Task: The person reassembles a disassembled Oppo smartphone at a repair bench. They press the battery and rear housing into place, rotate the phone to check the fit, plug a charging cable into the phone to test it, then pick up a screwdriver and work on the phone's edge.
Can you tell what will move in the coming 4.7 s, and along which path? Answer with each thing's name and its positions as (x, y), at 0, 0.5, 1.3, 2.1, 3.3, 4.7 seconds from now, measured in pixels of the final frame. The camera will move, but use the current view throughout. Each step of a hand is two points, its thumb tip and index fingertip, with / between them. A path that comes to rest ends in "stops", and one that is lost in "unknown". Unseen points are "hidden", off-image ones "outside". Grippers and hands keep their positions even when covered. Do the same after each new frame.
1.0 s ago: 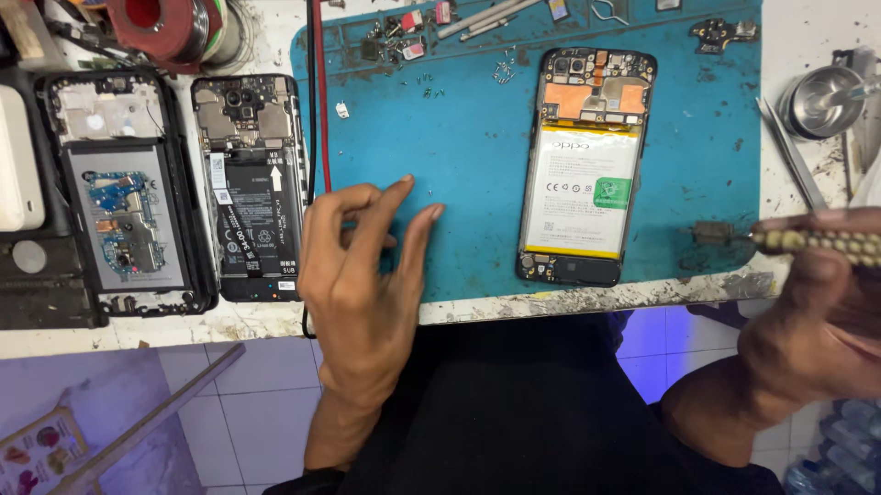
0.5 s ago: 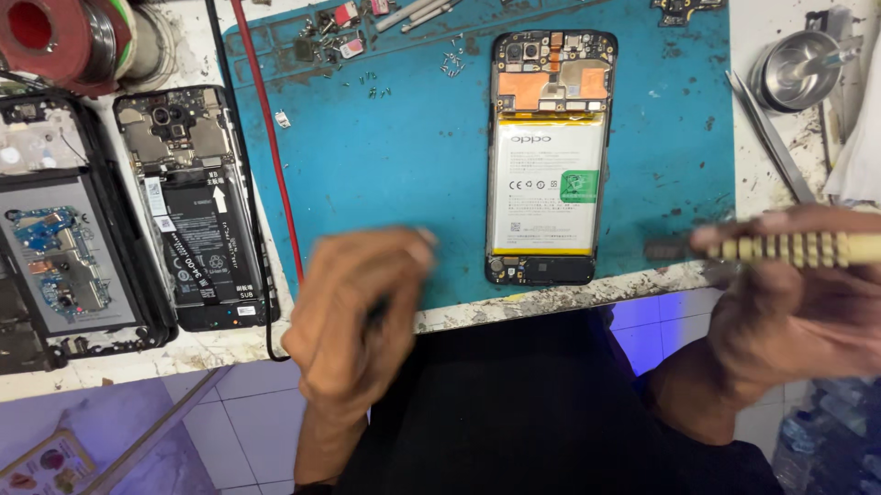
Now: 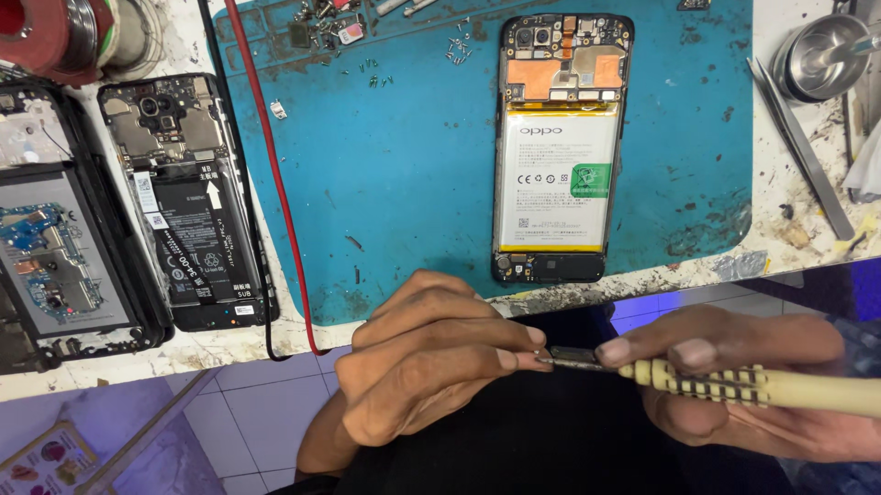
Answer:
cream-handled screwdriver: (750, 386) (734, 380) (800, 301) (738, 334) (690, 296) (667, 320)
left hand: (536, 374)/(509, 346) (528, 352)/(508, 332) (534, 292)/(494, 221) (508, 292)/(535, 266) (295, 158)/(283, 148) (509, 321)/(505, 304)
right hand: (704, 360)/(642, 354) (691, 393)/(658, 346) (749, 280)/(669, 290) (687, 295)/(626, 296) (676, 356)/(660, 289) (621, 332)/(629, 299)

